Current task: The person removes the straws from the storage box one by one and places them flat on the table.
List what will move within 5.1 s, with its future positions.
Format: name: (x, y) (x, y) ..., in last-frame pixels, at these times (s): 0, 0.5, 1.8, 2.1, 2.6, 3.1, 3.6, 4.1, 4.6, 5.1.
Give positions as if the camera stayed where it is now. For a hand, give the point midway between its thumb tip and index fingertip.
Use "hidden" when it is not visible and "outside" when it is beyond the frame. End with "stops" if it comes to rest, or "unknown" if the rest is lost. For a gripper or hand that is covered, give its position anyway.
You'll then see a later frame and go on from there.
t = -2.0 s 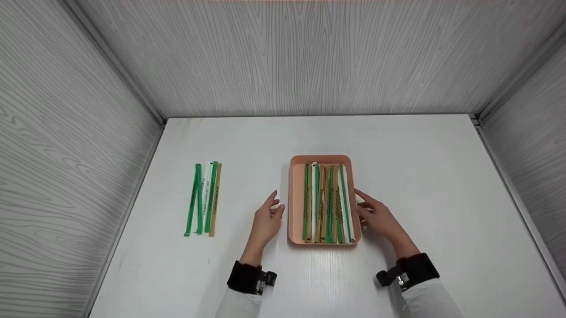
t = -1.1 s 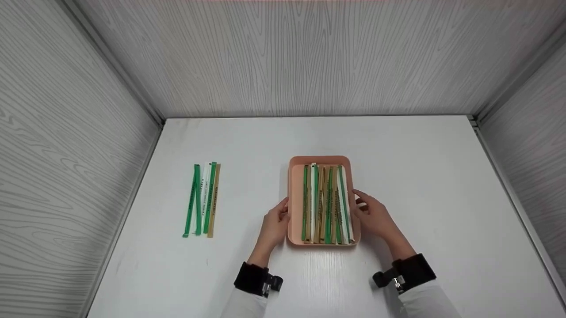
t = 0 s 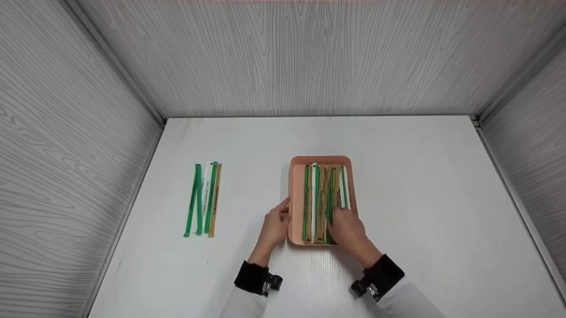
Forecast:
brown wrapped straw: (337, 201) (337, 201) (389, 189) (410, 200) (424, 201) stops
right hand: (328, 216) (329, 212) (389, 195) (412, 203) (423, 201) (419, 199) (354, 198) (327, 213) (331, 210) (333, 203)

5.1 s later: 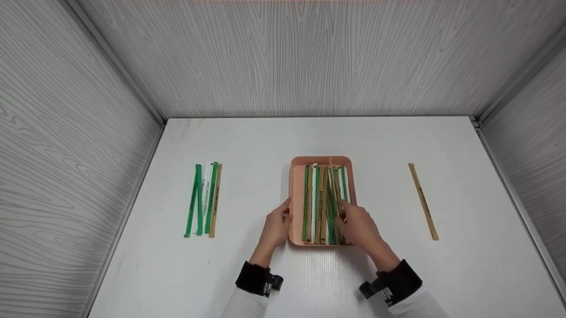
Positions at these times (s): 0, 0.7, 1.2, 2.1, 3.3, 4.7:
brown wrapped straw: (337, 198) (379, 180) (418, 177) (428, 196) stops
green wrapped straw: (331, 206) (331, 206) (331, 206) (331, 206) (331, 206) (355, 188)
right hand: (333, 204) (380, 189) (419, 187) (433, 205) (330, 208) (356, 191)

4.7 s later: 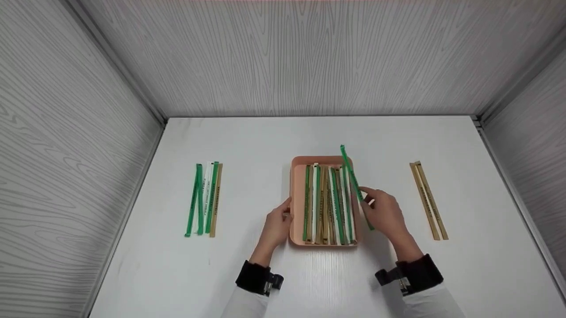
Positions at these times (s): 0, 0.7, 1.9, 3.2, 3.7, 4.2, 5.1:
green wrapped straw: (356, 188) (413, 191) (419, 201) stops
brown wrapped straw: (325, 204) (325, 204) (325, 204) (325, 204) (329, 200) (333, 196) (371, 176)
right hand: (357, 190) (413, 195) (417, 205) (322, 211) (323, 211) (330, 201) (370, 187)

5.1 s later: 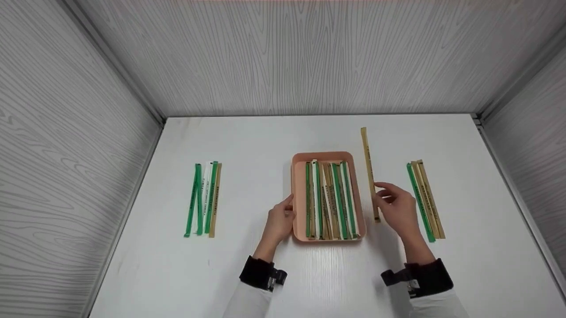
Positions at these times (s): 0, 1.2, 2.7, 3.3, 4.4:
brown wrapped straw: (371, 175) (439, 197) stops
right hand: (370, 186) (441, 204) (335, 204) stops

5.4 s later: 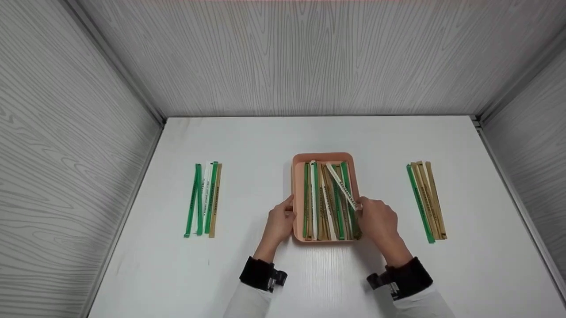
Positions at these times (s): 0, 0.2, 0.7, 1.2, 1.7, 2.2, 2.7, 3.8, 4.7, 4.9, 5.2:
white wrapped straw: (351, 201) (359, 193) (393, 185) (411, 196) stops
right hand: (354, 202) (362, 199) (394, 195) (413, 202) (416, 207) (361, 201) (328, 212) (327, 203) (326, 206) stops

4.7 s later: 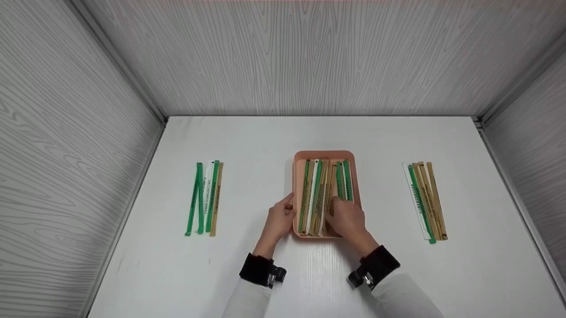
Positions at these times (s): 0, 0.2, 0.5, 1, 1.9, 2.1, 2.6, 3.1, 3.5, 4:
brown wrapped straw: (329, 198) (330, 198) (330, 198) (346, 188) (410, 194) (408, 199) stops
right hand: (326, 206) (325, 207) (328, 207) (343, 193) (407, 200) (407, 203) (407, 201) (365, 195) (336, 202) (331, 208)

